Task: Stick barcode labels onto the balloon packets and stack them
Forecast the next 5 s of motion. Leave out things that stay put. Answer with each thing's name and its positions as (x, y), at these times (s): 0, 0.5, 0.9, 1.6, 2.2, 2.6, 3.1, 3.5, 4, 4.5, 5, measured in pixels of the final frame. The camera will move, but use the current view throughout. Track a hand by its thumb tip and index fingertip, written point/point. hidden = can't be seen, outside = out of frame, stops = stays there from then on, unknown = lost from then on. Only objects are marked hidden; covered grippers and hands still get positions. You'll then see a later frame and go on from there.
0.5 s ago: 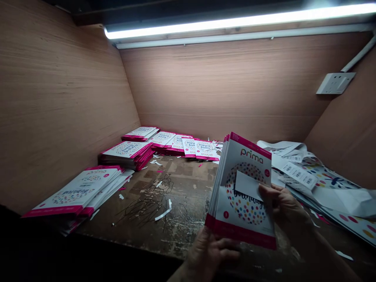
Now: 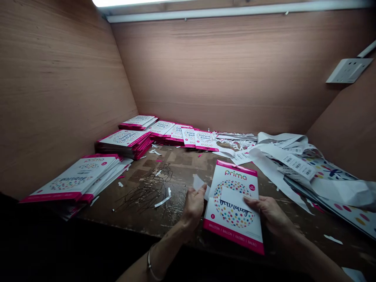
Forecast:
white paper band: (226, 196) (222, 197) (225, 204) stops
left hand: (209, 185)/(212, 194) (214, 201)/(216, 199) (220, 198)/(220, 199) (222, 222)/(216, 190) (225, 230)/(216, 193) (226, 238)/(222, 194) unknown
right hand: (244, 199)/(240, 202) (237, 204)/(227, 198) (229, 212)/(220, 202) (229, 214)/(222, 209) (229, 215)/(222, 209) (228, 215)/(219, 203) (242, 226)/(231, 207) (240, 223)/(229, 206) stops

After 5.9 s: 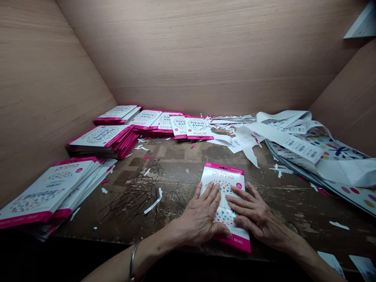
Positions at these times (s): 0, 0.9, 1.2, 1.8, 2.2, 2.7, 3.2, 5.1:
bundle of pink and white balloon packets: (225, 205) (225, 205) (225, 205) (225, 205) (225, 205) (225, 205) (225, 205) (189, 231)
barcode label: (331, 262) (331, 262) (331, 262) (331, 262) (338, 268) (338, 279) (275, 224) (195, 225)
left hand: (230, 233)/(224, 194) (213, 250)/(211, 203) (216, 254)/(214, 204) (217, 249)/(221, 204) (216, 243)/(224, 201) (218, 249)/(220, 204) (219, 257)/(216, 205) (185, 279)/(187, 250)
right hand: (237, 222)/(225, 203) (234, 220)/(222, 205) (234, 220)/(226, 199) (231, 217)/(222, 204) outside outside (283, 229)/(290, 243) unknown

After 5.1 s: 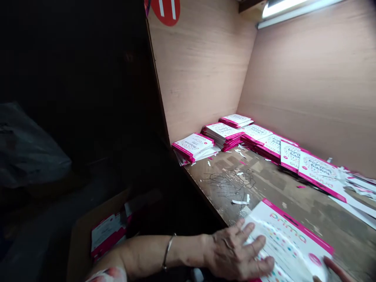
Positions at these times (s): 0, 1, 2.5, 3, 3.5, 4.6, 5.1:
bundle of pink and white balloon packets: (282, 247) (188, 136) stops
barcode label: (281, 249) hidden (192, 134) stops
bundle of pink and white balloon packets: (316, 170) (316, 170) (303, 159) (323, 162) (326, 173) (319, 161) (330, 172)

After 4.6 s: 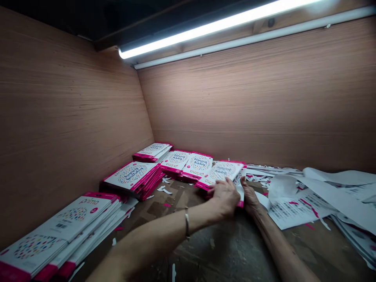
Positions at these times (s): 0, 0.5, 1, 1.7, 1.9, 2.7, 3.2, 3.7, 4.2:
bundle of pink and white balloon packets: (223, 179) (236, 182) (230, 182) (286, 204) (256, 256) (270, 281) outside outside (278, 272)
pink and white balloon packet: hidden (206, 167) (204, 182) (224, 227) outside hidden hidden hidden hidden
left hand: (228, 193)/(227, 178) (206, 189)/(205, 170) (205, 190)/(204, 191) (233, 279)/(227, 265) (222, 230)/(210, 222) unknown

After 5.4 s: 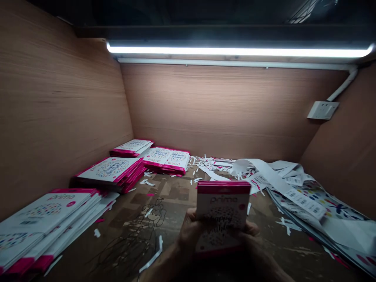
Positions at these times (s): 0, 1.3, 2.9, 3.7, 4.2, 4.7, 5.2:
bundle of pink and white balloon packets: (222, 217) (206, 215) (209, 272) (236, 281) (226, 273) (265, 233) (249, 272)
white paper band: hidden (219, 185) (209, 246) (232, 253) (224, 257) (264, 214) (236, 250)
left hand: (219, 225)/(219, 217) (199, 207)/(198, 205) (191, 262)/(196, 245) (217, 269)/(215, 253) (219, 265)/(218, 254) (213, 270)/(234, 271) (210, 237)/(213, 254)
right hand: (231, 231)/(225, 223) (225, 183)/(231, 187) unknown

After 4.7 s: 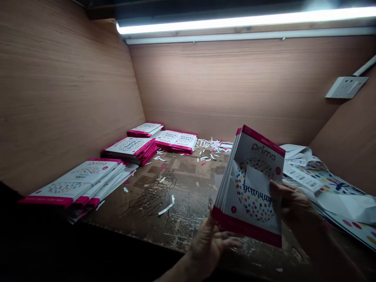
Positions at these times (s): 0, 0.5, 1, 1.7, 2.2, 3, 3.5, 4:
bundle of pink and white balloon packets: (253, 186) (239, 217) (232, 218) stops
white paper band: (257, 180) (231, 207) (230, 214) (228, 215) (230, 213) stops
left hand: (210, 206)/(226, 211) (210, 194)/(211, 205) (212, 214)/(213, 212) (222, 219)/(214, 213) (232, 241)/(225, 212) (223, 237)/(224, 208) (224, 237)/(224, 208) (235, 248)/(222, 208)
right hand: (266, 183)/(261, 180) (250, 211)/(248, 215) (240, 217)/(237, 212) (235, 229)/(227, 215) (235, 230)/(228, 217) outside outside unknown

